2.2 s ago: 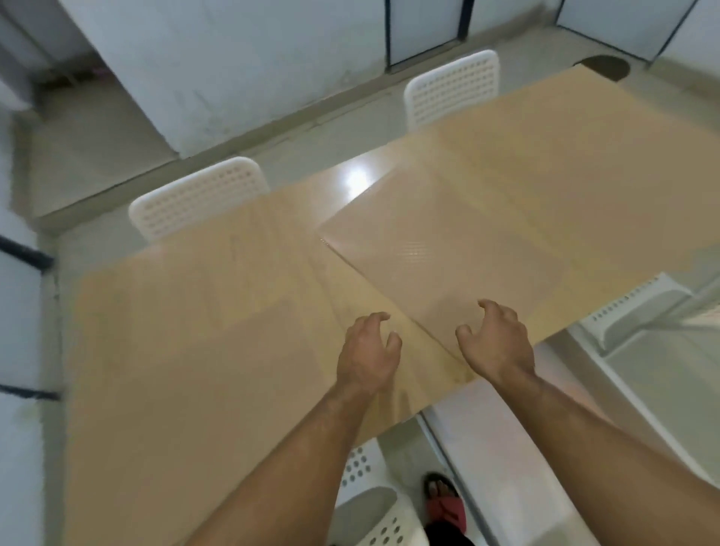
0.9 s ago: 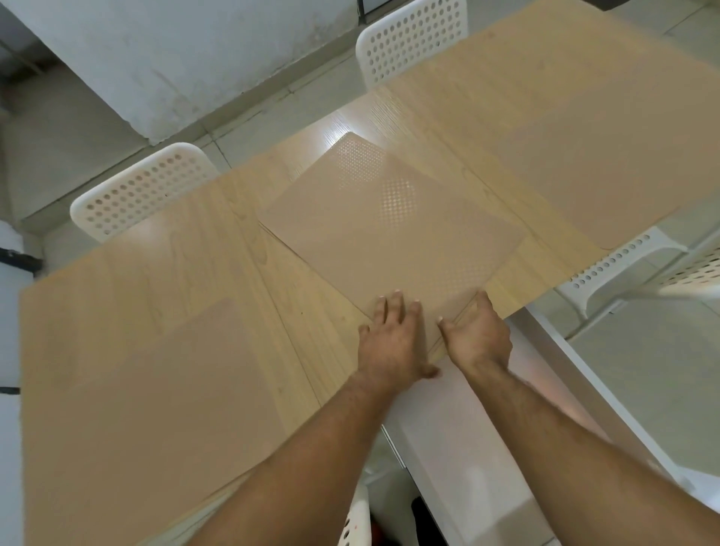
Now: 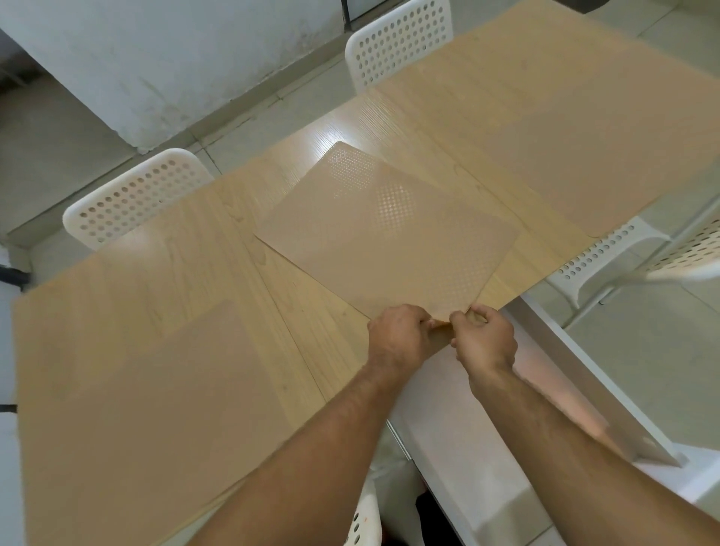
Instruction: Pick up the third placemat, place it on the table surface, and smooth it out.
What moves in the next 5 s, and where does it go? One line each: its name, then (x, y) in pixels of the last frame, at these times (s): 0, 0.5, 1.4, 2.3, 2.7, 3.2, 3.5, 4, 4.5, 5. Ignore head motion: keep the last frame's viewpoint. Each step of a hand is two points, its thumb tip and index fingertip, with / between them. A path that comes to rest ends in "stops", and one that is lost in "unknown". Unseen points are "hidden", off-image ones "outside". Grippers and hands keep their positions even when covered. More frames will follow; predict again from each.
tan textured placemat: (386, 236) (384, 236) (387, 277) (283, 265) outside outside outside outside outside outside
left hand: (429, 317)/(429, 327) (437, 317)/(427, 314) (318, 285)/(291, 313) (228, 308)/(211, 288) outside outside outside outside outside outside
right hand: (456, 310)/(470, 301) (453, 306)/(457, 309) (450, 309)/(440, 297) (360, 291)/(351, 285) (55, 477)/(37, 443) outside outside outside outside outside

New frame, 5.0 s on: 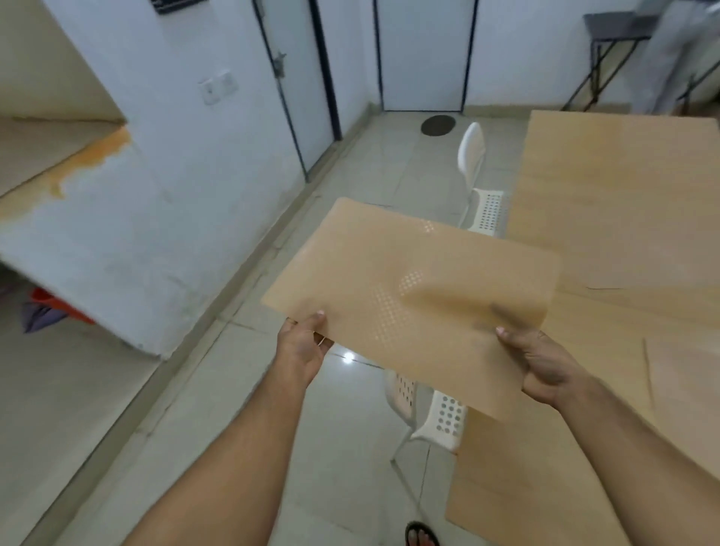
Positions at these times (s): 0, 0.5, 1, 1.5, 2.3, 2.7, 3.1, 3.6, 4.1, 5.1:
tan textured placemat: (414, 298) (491, 312) (550, 401) (558, 414) stops
left hand: (326, 315)/(319, 305) (398, 254)/(399, 238) (483, 285)/(494, 270) (522, 299)/(524, 294) (510, 308)/(526, 296) (508, 311)/(516, 300) (510, 344)/(536, 335) (506, 385)/(530, 385) (604, 479)/(637, 488) (607, 495)/(647, 512)
right hand: (495, 331)/(484, 318) (534, 381)/(529, 370) (567, 503)/(579, 500) (560, 509)/(575, 522) (545, 510)/outside (538, 505)/outside (532, 450)/(573, 490) (499, 401)/(535, 427) (609, 495)/(658, 544) (511, 470)/(549, 518)

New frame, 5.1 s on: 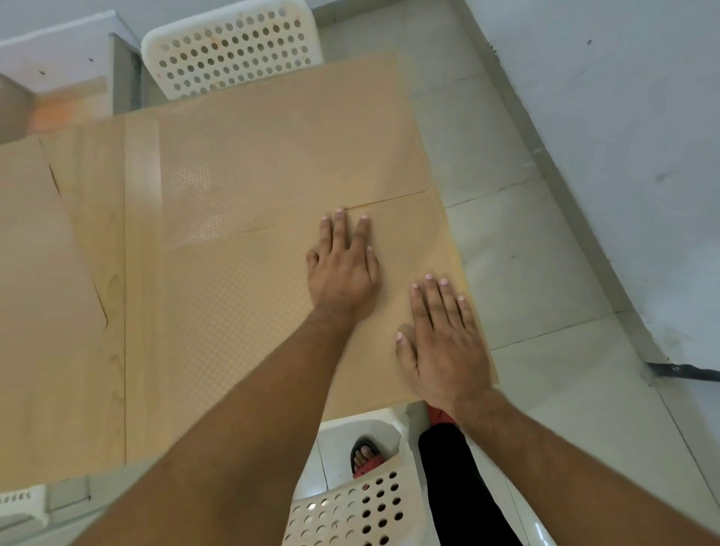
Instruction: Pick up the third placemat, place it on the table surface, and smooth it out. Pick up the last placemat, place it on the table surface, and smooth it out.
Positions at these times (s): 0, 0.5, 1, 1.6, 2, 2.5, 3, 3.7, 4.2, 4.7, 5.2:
left hand: (368, 249)/(360, 220) (347, 347)/(337, 315) (245, 360)/(215, 322) (239, 364)/(211, 324) (245, 290)/(227, 251) (320, 260)/(307, 225) (262, 272)/(237, 235) (225, 270)/(205, 237) (218, 270)/(204, 241) (124, 385)/(113, 354) outside
right hand: (405, 335)/(422, 288) (365, 331)/(377, 293) (353, 341)/(368, 294) (257, 328)/(261, 280) (262, 314)/(267, 274) (305, 252)/(320, 221) (308, 262)/(326, 225) (241, 297)/(249, 257) (267, 297)/(283, 253) (146, 370)/(151, 317) outside/(18, 383)

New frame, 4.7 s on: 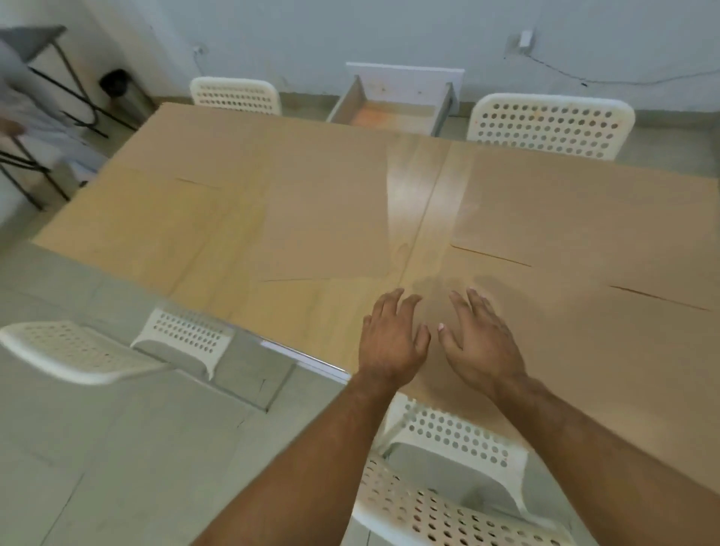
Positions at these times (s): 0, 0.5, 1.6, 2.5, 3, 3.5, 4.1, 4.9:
tan textured placemat: (328, 205) (328, 205) (321, 194) (324, 192) (325, 183) (290, 195) (142, 183) (112, 230)
left hand: (423, 324)/(415, 299) (298, 312)/(288, 291) (291, 238)/(267, 210) (294, 230)/(285, 227) (276, 185)/(285, 194) (240, 179)/(247, 177) (75, 202)/(88, 203) (63, 243)/(76, 242)
right hand: (442, 323)/(454, 289) (331, 305)/(350, 282) (316, 249)/(313, 260) (305, 241)/(303, 254) (304, 224)/(315, 221) (281, 220)/(285, 218) (151, 206)/(166, 194) (121, 229)/(145, 227)

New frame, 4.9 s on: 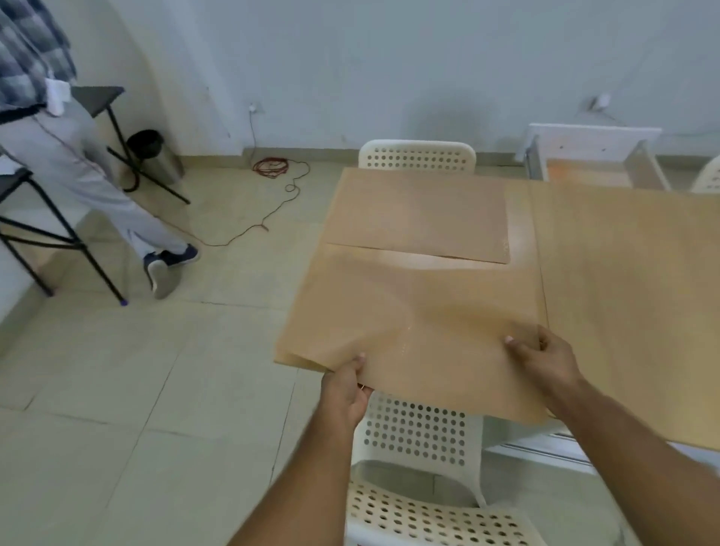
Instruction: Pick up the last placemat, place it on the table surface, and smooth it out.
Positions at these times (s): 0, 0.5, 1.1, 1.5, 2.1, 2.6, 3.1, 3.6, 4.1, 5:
tan textured placemat: (416, 332) (412, 318) (404, 320) (402, 321) (407, 317) stops
left hand: (368, 359)/(364, 353) (364, 353)/(360, 360) (358, 350)/(341, 368) (345, 346)/(345, 380) (398, 323)/(392, 308) (455, 287)/(454, 266) (453, 291)/(452, 267) (405, 330)/(405, 311) (346, 317)/(343, 290) (368, 278)/(343, 254)
right hand: (508, 336)/(514, 327) (497, 325)/(525, 308) (486, 333)/(514, 314) (483, 332)/(506, 317) (406, 325)/(414, 303) (462, 287)/(479, 266) (460, 358)/(481, 331) (429, 331)/(448, 307) (412, 328)/(428, 302) (392, 280)/(409, 257)

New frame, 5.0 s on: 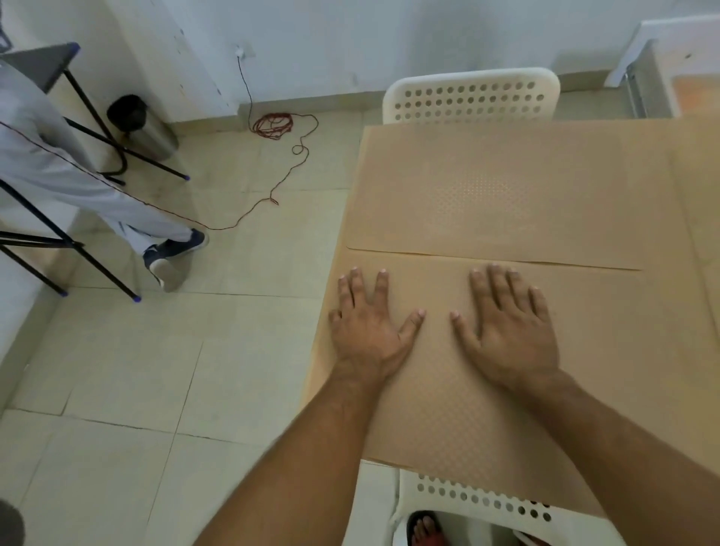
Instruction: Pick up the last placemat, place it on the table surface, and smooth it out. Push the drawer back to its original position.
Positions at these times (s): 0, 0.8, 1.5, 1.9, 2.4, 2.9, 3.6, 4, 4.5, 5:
white drawer: (686, 81) (686, 81) (686, 81) (686, 81) (686, 81) (686, 81) (686, 81) (686, 81) (686, 81) outside
left hand: (419, 308)/(378, 267) (421, 304)/(378, 268) (373, 371)/(345, 313) (200, 305)/(198, 255) (181, 144)/(189, 116) outside outside outside outside outside
right hand: (458, 312)/(480, 270) (525, 324)/(555, 285) (416, 372)/(440, 303) (260, 307)/(301, 244) (219, 152)/(260, 119) outside outside outside outside outside

